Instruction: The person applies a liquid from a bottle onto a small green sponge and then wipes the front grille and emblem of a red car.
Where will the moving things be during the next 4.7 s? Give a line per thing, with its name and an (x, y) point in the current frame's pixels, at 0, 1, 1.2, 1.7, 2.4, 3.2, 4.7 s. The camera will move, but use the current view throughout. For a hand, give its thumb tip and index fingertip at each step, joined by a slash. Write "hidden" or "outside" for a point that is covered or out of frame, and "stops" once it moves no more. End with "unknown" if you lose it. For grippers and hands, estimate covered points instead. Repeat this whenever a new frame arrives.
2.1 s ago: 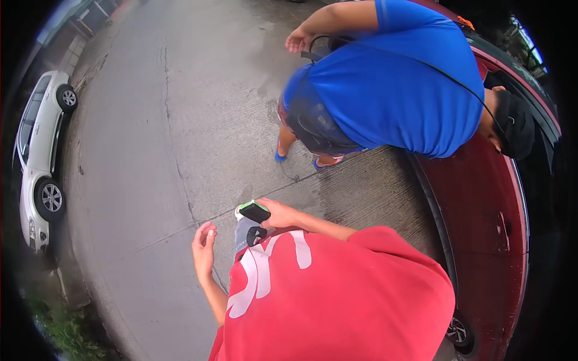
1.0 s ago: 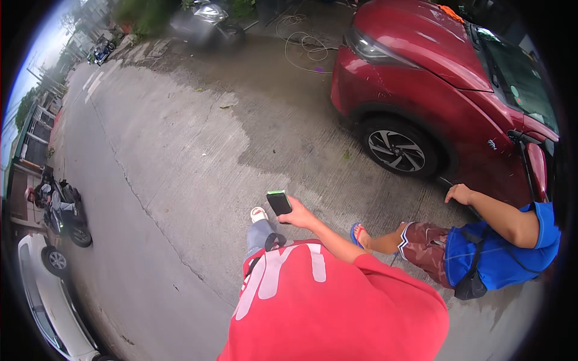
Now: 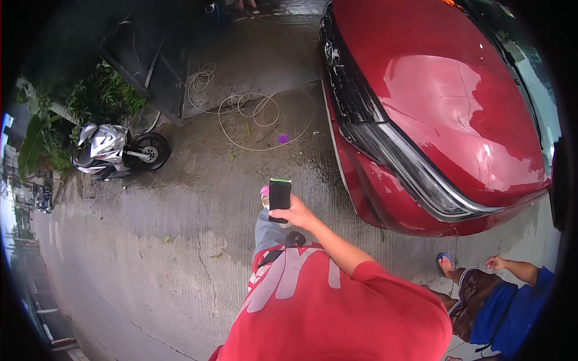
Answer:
green and black sponge block: (280, 198) (314, 19) (319, 18) (303, 11) (309, 10) (315, 7) (328, 21)
clear bottle with pink cap: (267, 199) (292, 25) (295, 20) (302, 2) outside outside (307, 11)
left hand: (254, 309)/(256, 312) (289, 29)/(295, 26) (290, 21)/(298, 20) outside/(307, 3) outside outside (309, 5)/(310, 11)
right hand: (272, 215)/(268, 193) (305, 17)/(313, 17) (308, 17)/(315, 16) (305, 11)/(308, 14) (311, 11)/(313, 11) (318, 8)/(318, 8) (324, 20)/(331, 19)

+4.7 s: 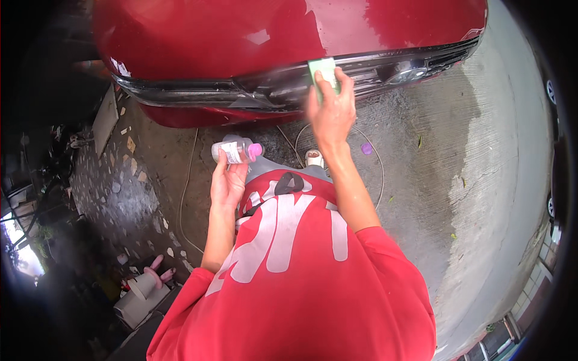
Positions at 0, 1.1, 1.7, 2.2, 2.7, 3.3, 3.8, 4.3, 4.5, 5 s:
green and black sponge block: (324, 78) (279, 109) (271, 94) (272, 92) (276, 99) (318, 172) (232, 195) (230, 191) (255, 157) (340, 81)
clear bottle with pink cap: (235, 152) (184, 156) (163, 171) (163, 193) (148, 186) (115, 179) (119, 169) (116, 154) (121, 155) (162, 174)
left hand: (217, 151)/(230, 147) (169, 152)/(180, 146) (150, 168)/(163, 165) (151, 191)/(161, 186) (134, 184)/(144, 177) (105, 176)/(112, 169) (111, 165)/(119, 162) (107, 152)/(117, 147) (112, 153)/(121, 146) (148, 168)/(160, 164)
right hand: (315, 90)/(319, 72) (277, 120)/(272, 108) (273, 109)/(266, 98) (275, 109)/(266, 99) (280, 115)/(269, 104) (307, 179)/(312, 171) (225, 202)/(239, 199) (218, 196)/(237, 191) (242, 167)/(264, 160) (332, 97)/(342, 82)

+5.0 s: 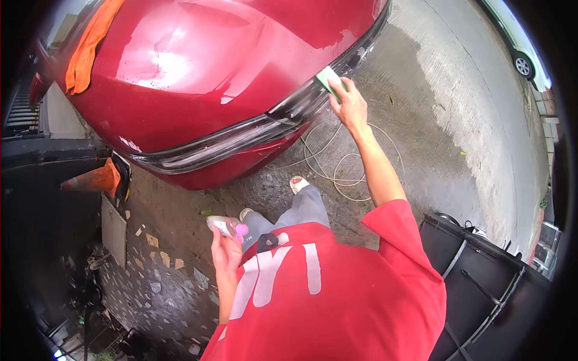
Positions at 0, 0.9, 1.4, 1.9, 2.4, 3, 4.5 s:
green and black sponge block: (331, 82) (364, 52) (376, 33) (361, 47) (352, 53) (344, 62) (320, 93)
clear bottle with pink cap: (226, 227) (278, 229) (339, 127) (358, 120) (358, 117) (351, 127) (335, 145)
left hand: (210, 227)/(220, 219) (263, 235)/(272, 223) (325, 133)/(331, 122) (349, 125)/(352, 116) (349, 121)/(350, 114) (341, 135)/(344, 125) (324, 154)/(323, 144)
right hand: (331, 96)/(332, 82) (361, 60)/(363, 50) (374, 41)/(374, 32) (366, 58)/(362, 47) (366, 53)/(359, 52) (360, 64)/(350, 62) (335, 93)/(323, 94)

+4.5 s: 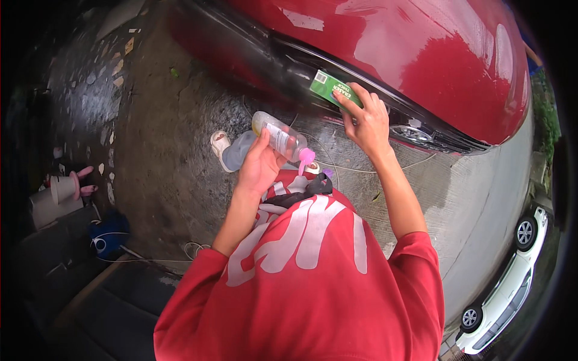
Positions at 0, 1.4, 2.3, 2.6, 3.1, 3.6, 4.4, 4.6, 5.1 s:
green and black sponge block: (335, 91) (297, 65) (386, 107) (469, 150) (451, 140) (395, 109) (476, 141) (456, 137) (483, 146)
clear bottle with pink cap: (281, 138) (278, 133) (331, 152) (319, 168) (336, 170) (340, 204) (398, 220) (433, 213) (448, 209)
left hand: (262, 130)/(275, 124) (257, 125)/(272, 122) (317, 141)/(330, 141) (306, 159)/(321, 156) (324, 161)/(336, 159) (326, 201)/(338, 195) (390, 220)/(398, 212) (427, 212)/(432, 205) (448, 213)/(445, 202)
right hand: (346, 111)/(336, 95) (294, 84)/(300, 67) (379, 119)/(390, 107) (462, 153)/(470, 148) (443, 142)/(452, 136) (388, 124)/(397, 111) (470, 144)/(475, 136) (452, 147)/(457, 136) (479, 154)/(484, 144)

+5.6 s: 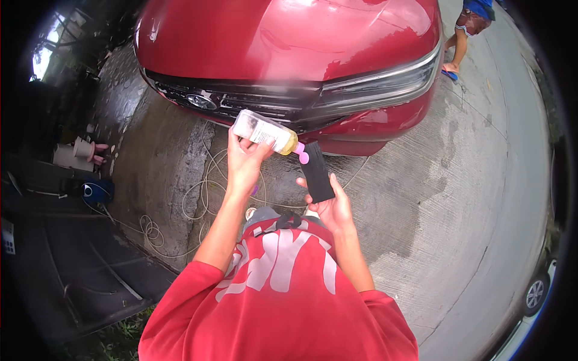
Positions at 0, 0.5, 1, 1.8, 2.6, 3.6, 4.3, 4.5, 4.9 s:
green and black sponge block: (315, 172) (307, 166) (313, 163) (326, 159) (301, 105) (327, 103) (292, 118) (225, 107) (209, 94)
clear bottle with pink cap: (266, 134) (266, 126) (277, 122) (296, 118) (206, 127) (228, 138) (200, 142) (191, 137) (180, 136)
left hand: (272, 139)/(250, 120) (271, 135)/(249, 107) (282, 128)/(261, 99) (300, 124)/(282, 99) (202, 126)/(208, 124) (220, 138)/(230, 133) (192, 141)/(202, 136) (182, 134)/(194, 130) (169, 133)/(181, 128)
right hand: (334, 173)/(309, 172) (323, 170)/(302, 163) (326, 168)/(306, 159) (338, 167)/(320, 156) (286, 114)/(296, 102) (311, 111)/(321, 99) (272, 120)/(284, 115) (228, 119)/(236, 109) (215, 107)/(217, 96)

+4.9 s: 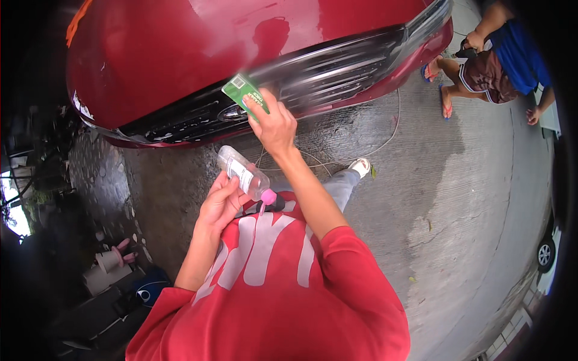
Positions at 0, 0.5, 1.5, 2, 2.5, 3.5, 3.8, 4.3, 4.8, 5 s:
green and black sponge block: (246, 97) (294, 82) (277, 112) (342, 84) (314, 92) (316, 99) (342, 94) (273, 114) (294, 103) (278, 120)
clear bottle with pink cap: (245, 173) (242, 173) (226, 178) (236, 177) (246, 178) (251, 186) (254, 185) (246, 187) (237, 188) (242, 185)
left hand: (230, 179)/(236, 163) (233, 179)/(239, 160) (213, 185)/(222, 164) (224, 183)/(234, 165) (234, 183)/(243, 164) (240, 188)/(246, 168) (246, 188)/(251, 165) (234, 189)/(245, 168) (224, 192)/(235, 165) (229, 189)/(241, 164)
right hand: (264, 108)/(263, 91) (297, 103)/(289, 85) (276, 127)/(283, 108) (324, 100)/(329, 83) (321, 106)/(323, 87) (305, 109)/(317, 98) (322, 106)/(333, 97) (267, 127)/(278, 110) (280, 117)/(288, 100) (274, 129)/(277, 112)

